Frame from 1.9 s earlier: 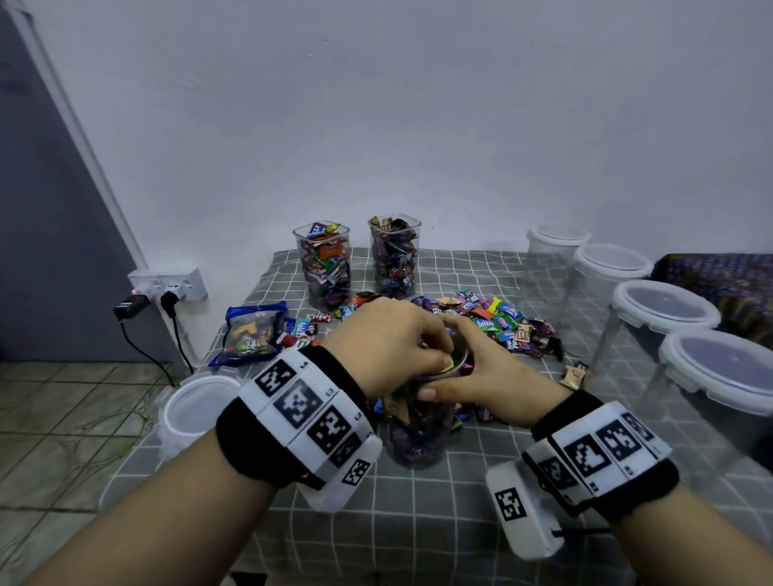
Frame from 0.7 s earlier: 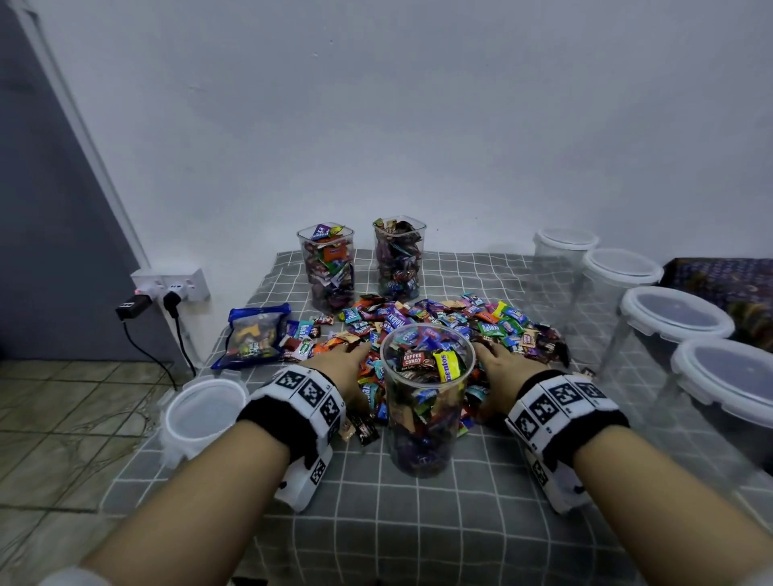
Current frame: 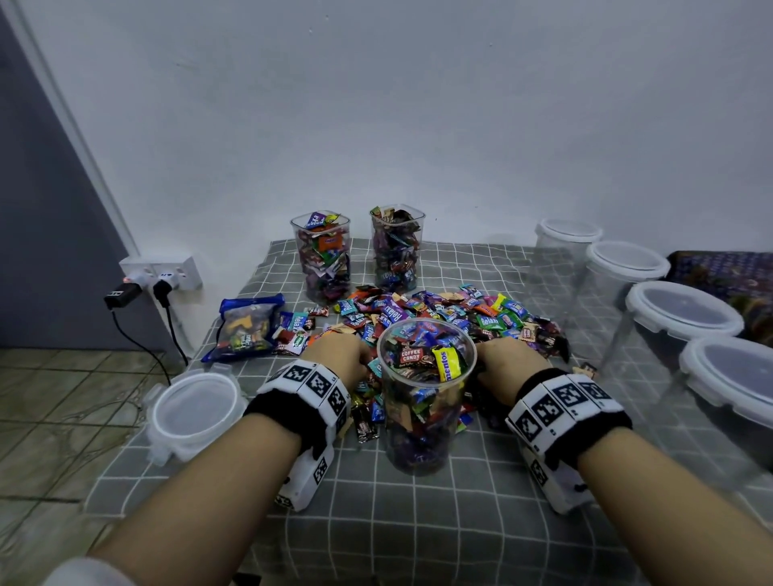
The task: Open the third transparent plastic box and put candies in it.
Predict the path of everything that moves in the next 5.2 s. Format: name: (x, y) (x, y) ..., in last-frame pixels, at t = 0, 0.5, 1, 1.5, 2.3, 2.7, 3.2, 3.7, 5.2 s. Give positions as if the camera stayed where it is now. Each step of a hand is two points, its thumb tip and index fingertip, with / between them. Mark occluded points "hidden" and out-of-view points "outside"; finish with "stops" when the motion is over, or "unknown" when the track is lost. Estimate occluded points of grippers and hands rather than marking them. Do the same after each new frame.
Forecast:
handful of wrapped candies: hidden hidden hidden (476, 308) (410, 361) (410, 361) (410, 361) hidden hidden
handful of wrapped candies: hidden hidden hidden hidden hidden (359, 335) (407, 295) (433, 321) (436, 340)
left hand: (364, 358)/(364, 371) (370, 365)/(368, 374) (362, 342)/(364, 347) (359, 332)/(364, 334) (367, 333)/(367, 337) (356, 327)/(363, 326) (407, 292)/(416, 286) (422, 289)/(434, 288) (444, 397)/(400, 290)
right hand: (480, 364)/(471, 361) (476, 360)/(468, 354) (484, 350)/(477, 345) (487, 295)/(479, 291) (427, 313)/(422, 306) (430, 415)/(435, 309) (421, 400)/(434, 318) (422, 400)/(436, 313) (439, 445)/(439, 368)

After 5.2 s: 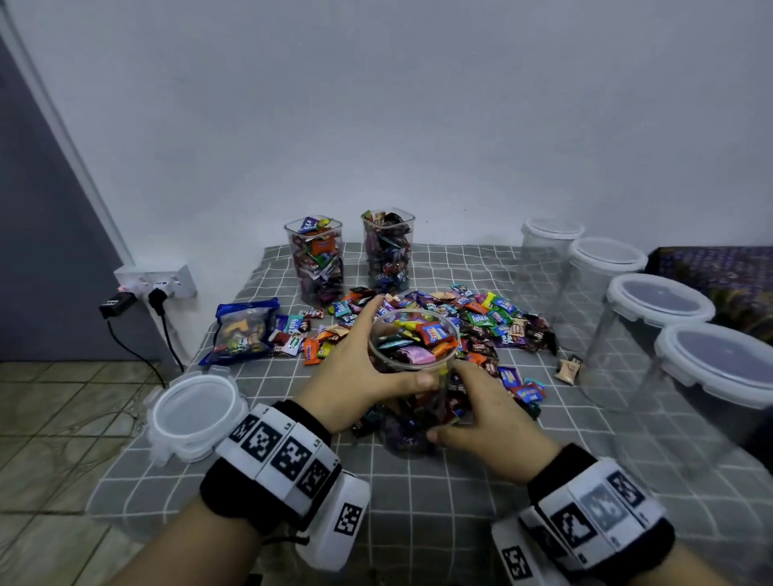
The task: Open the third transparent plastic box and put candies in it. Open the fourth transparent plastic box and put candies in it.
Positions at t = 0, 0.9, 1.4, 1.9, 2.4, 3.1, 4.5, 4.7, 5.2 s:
round clear plastic container: (412, 381) (419, 313) (448, 233) (447, 243) (447, 252) (438, 247) stops
round clear plastic container: (545, 266) (545, 266) (545, 266) (545, 266) (545, 266) (545, 266) (441, 331) (422, 384) (422, 378)
round translucent clip lid: (553, 227) (553, 227) (553, 227) (553, 227) (553, 227) (553, 227) (430, 265) (413, 311) (423, 321)
left hand: (433, 385)/(390, 287) (438, 298)/(404, 248) (465, 211)/(418, 187) unknown
right hand: (431, 433)/(430, 362) (449, 437)/(467, 380) (441, 427)/(466, 378) (439, 427)/(470, 376) (441, 424)/(471, 372) (440, 423)/(472, 370) (448, 424)/(464, 379) (460, 427)/(467, 379) (458, 415)/(466, 380)

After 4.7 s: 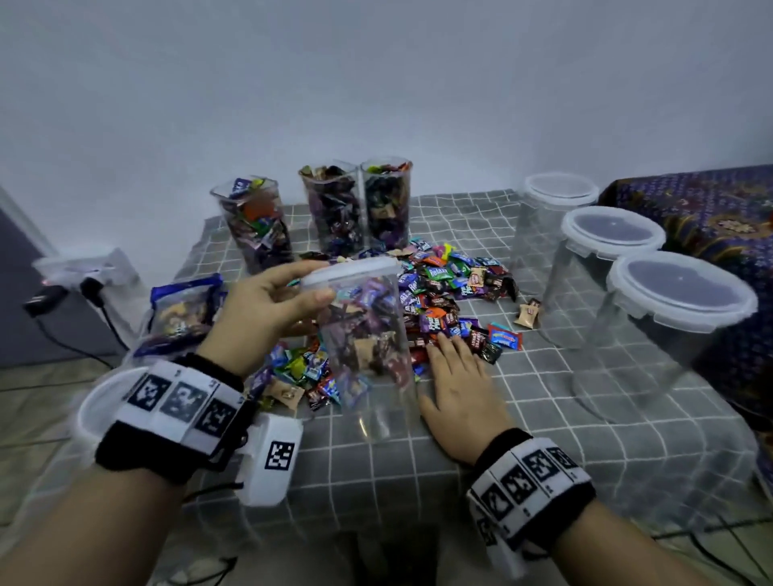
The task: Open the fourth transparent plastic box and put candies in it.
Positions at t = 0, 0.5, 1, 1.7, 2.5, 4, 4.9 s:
round translucent clip lid: (350, 272) (357, 282) (359, 295) (354, 299) (362, 295) (189, 379) hidden
left hand: (328, 292)/(332, 264) (354, 323)/(338, 263) (323, 281)/(315, 304) (322, 290)/(306, 308) (384, 346)/(362, 225) (214, 398)/(184, 345) (287, 282)/(257, 279)
right hand: (419, 386)/(426, 336) (417, 375)/(425, 338) (398, 267)/(399, 260) (369, 270)/(402, 274) (358, 374)/(370, 287) (360, 378)/(370, 305) (431, 296)/(453, 256)

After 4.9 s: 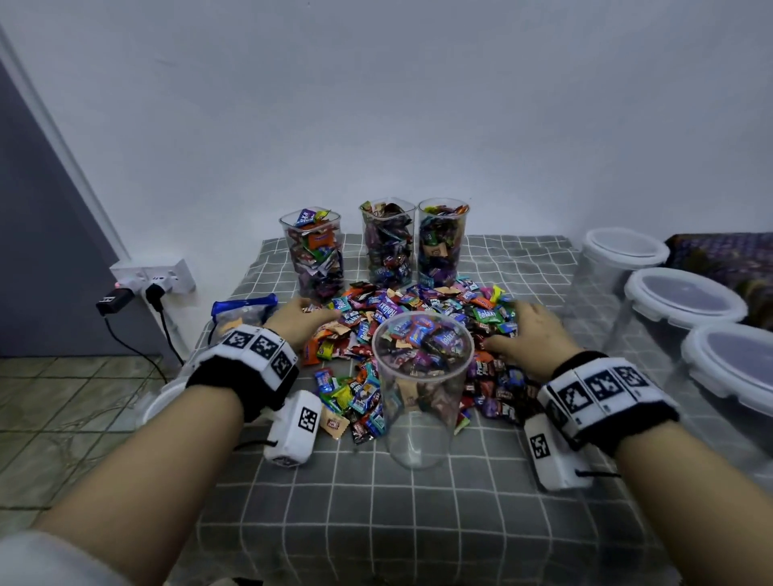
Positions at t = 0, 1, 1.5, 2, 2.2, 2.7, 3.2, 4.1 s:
handful of wrapped candies: hidden hidden (478, 309) (476, 295) (469, 271) (426, 306) (421, 335) (419, 438)
handful of wrapped candies: hidden hidden hidden (360, 293) (369, 285) (370, 280) (370, 281) (441, 336)
left hand: (342, 311)/(312, 305) (373, 328)/(351, 301) (361, 324)/(351, 314) (363, 302)/(362, 301) (366, 291)/(365, 292) (371, 288)/(375, 286) (370, 287)/(376, 285) (432, 316)/(440, 308)
right hand: (482, 339)/(506, 301) (458, 333)/(476, 299) (473, 328)/(470, 321) (484, 304)/(466, 309) (478, 283)/(462, 284) (443, 314)/(416, 320) (431, 332)/(394, 330) (420, 402)/(425, 329)

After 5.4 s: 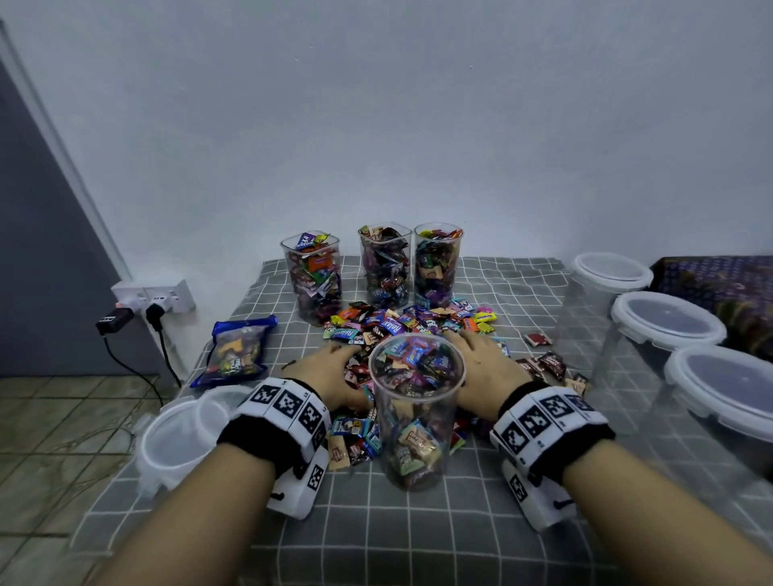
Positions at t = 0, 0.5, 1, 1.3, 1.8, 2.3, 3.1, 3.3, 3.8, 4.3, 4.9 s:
round clear plastic container: (417, 411) (417, 411) (417, 411) (417, 411) (417, 411) (417, 411) (418, 411) (418, 410) (414, 391) stops
handful of wrapped candies: hidden hidden hidden hidden (460, 313) (403, 325) (400, 414) (400, 414) (400, 414) (400, 414) hidden
handful of wrapped candies: hidden hidden hidden hidden hidden hidden hidden (355, 341) (384, 285) (414, 334) (416, 369)
left hand: (376, 403)/(361, 345) (375, 397)/(377, 378) (360, 375)/(363, 383) (361, 358)/(364, 364) (365, 346)/(365, 352) (366, 344)/(364, 353) (362, 346)/(365, 349) (356, 344)/(362, 346) (370, 293)/(374, 292) (408, 328)/(420, 319) (423, 310)/(433, 303)
right hand: (426, 387)/(443, 329) (430, 394)/(428, 374) (441, 369)/(439, 374) (445, 357)/(449, 366) (475, 316)/(470, 313) (434, 324)/(419, 316) (406, 425)/(419, 323) (400, 423)/(420, 329) (406, 391)/(424, 312) (405, 386)/(426, 311) (406, 390)/(421, 315)

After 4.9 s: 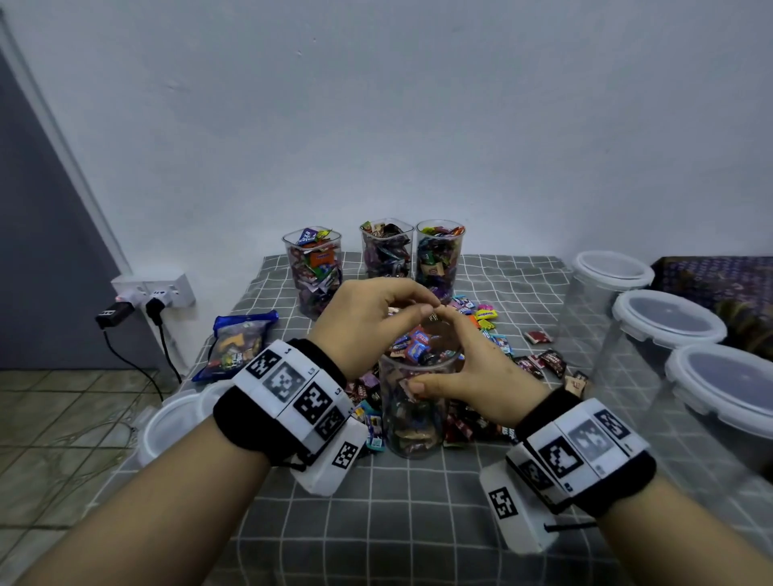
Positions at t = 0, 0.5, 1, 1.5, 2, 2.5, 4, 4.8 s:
handful of wrapped candies: (418, 365) (420, 391) (420, 391) (420, 391) (420, 391) (420, 391) hidden hidden
handful of wrapped candies: hidden hidden hidden hidden hidden (477, 349) (415, 391) hidden
handful of wrapped candies: hidden hidden hidden hidden hidden (367, 354) (355, 320) (421, 319)
left hand: (427, 306)/(437, 299) (359, 323)/(374, 304) (378, 435)/(387, 358) (381, 392)/(379, 380) (371, 369)/(365, 373) (364, 348)/(364, 345) (359, 318)/(359, 310) (428, 323)/(433, 310)
right hand: (409, 385)/(424, 311) (449, 407)/(454, 319) (455, 436)/(441, 359) (456, 391)/(448, 380) (465, 372)/(455, 369) (483, 352)/(471, 348) (420, 340)/(408, 305) (413, 391)/(431, 316)

